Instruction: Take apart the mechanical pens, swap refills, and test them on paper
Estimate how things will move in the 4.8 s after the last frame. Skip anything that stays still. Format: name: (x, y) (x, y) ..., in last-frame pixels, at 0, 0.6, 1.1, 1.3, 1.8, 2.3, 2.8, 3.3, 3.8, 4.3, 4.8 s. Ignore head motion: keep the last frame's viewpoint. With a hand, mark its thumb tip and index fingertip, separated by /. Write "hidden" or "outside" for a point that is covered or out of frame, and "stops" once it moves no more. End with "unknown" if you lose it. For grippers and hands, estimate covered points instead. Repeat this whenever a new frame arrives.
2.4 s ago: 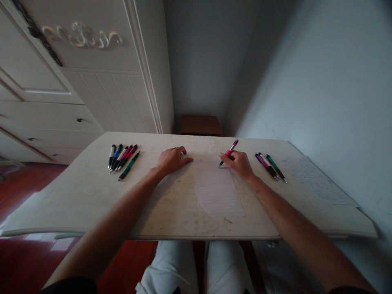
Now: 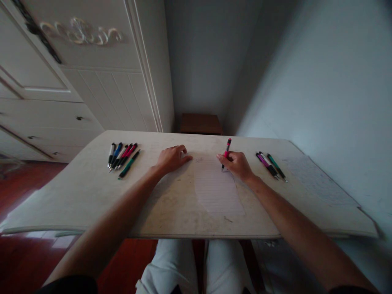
pink pen with black grip: (226, 154) (224, 156) (228, 152) (236, 146) (238, 146) (228, 144) (230, 142) (232, 151) (227, 155) stops
right hand: (217, 155)/(225, 165) (214, 159)/(217, 165) (219, 152)/(223, 161) (227, 145)/(226, 153) (227, 146)/(228, 148) (230, 149)/(229, 134) (227, 147)/(230, 142) (222, 154)/(225, 157) (219, 159)/(221, 161) stops

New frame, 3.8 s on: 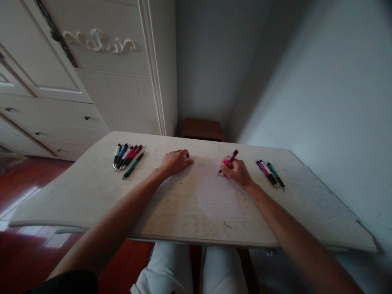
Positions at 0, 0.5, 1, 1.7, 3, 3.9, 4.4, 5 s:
pink pen with black grip: (228, 162) (230, 161) (229, 163) (228, 153) (219, 165) (213, 162) (228, 153) (231, 151)
left hand: (193, 161)/(188, 159) (192, 161)/(188, 158) (193, 161)/(188, 158) (192, 161)/(187, 158) (192, 160)/(188, 158) (206, 169)/(206, 161) (205, 169)/(206, 168) (203, 170)/(203, 172)
right hand: (221, 165)/(223, 167) (222, 164)/(224, 166) (221, 166)/(223, 169) (230, 158)/(226, 146) (217, 166)/(214, 165) (216, 163)/(216, 158) (226, 155)/(225, 161) (229, 153)/(231, 146)

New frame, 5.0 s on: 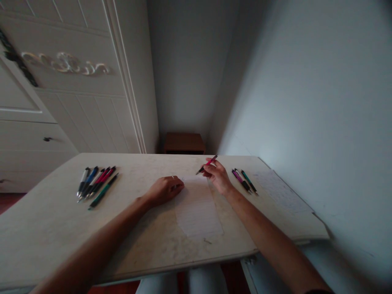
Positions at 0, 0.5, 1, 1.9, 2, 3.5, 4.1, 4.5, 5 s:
pink pen with black grip: (207, 165) (205, 172) (209, 178) (204, 167) (198, 166) hidden hidden hidden hidden
right hand: (205, 167)/(207, 160) (204, 166)/(203, 164) (203, 166)/(201, 162) (204, 167)/(207, 178) (198, 176)/(201, 179) unknown

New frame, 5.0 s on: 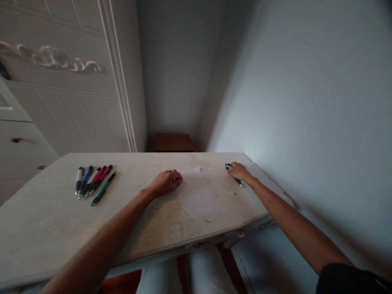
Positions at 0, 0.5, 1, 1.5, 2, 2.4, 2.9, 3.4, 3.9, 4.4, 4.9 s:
green pen with black grip: (104, 188) (104, 188) (104, 188) (104, 188) (104, 188) (104, 188) (103, 188) (161, 173) (187, 169) (187, 167) (181, 167)
left hand: (181, 180)/(181, 182) (181, 180)/(182, 182) (181, 180)/(182, 182) (183, 176)/(174, 185) (159, 169)/(166, 177) (113, 176)/(116, 177) (104, 191)/(99, 193) (154, 175)/(145, 169) (179, 171)/(173, 167) (178, 169)/(176, 170) (171, 161)/(172, 170)
right hand: (229, 170)/(230, 168) (225, 168)/(224, 161) (225, 167)/(224, 165) (228, 168)/(230, 162) (224, 170)/(224, 167) (225, 169)/(223, 165) (195, 174)/(191, 171) (195, 174)/(191, 173) (199, 167)/(196, 175) (198, 161)/(200, 172) (194, 164)/(192, 168)

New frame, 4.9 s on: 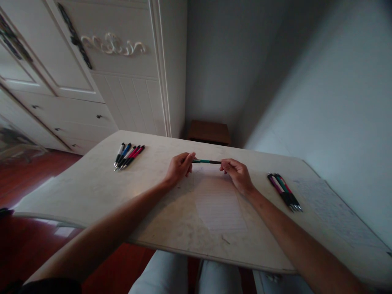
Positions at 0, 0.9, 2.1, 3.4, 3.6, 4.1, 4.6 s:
green pen with black grip: (206, 162) (209, 164) (212, 162) (211, 163) stops
left hand: (195, 153)/(195, 162) (200, 166)/(197, 163) (201, 162)/(201, 160) (201, 163)/(202, 160) (201, 164)/(203, 162) (202, 166)/(203, 167) (202, 165)/(203, 166)
right hand: (222, 163)/(219, 166) (227, 161)/(229, 175) (227, 163)/(224, 164) (231, 159)/(230, 173) stops

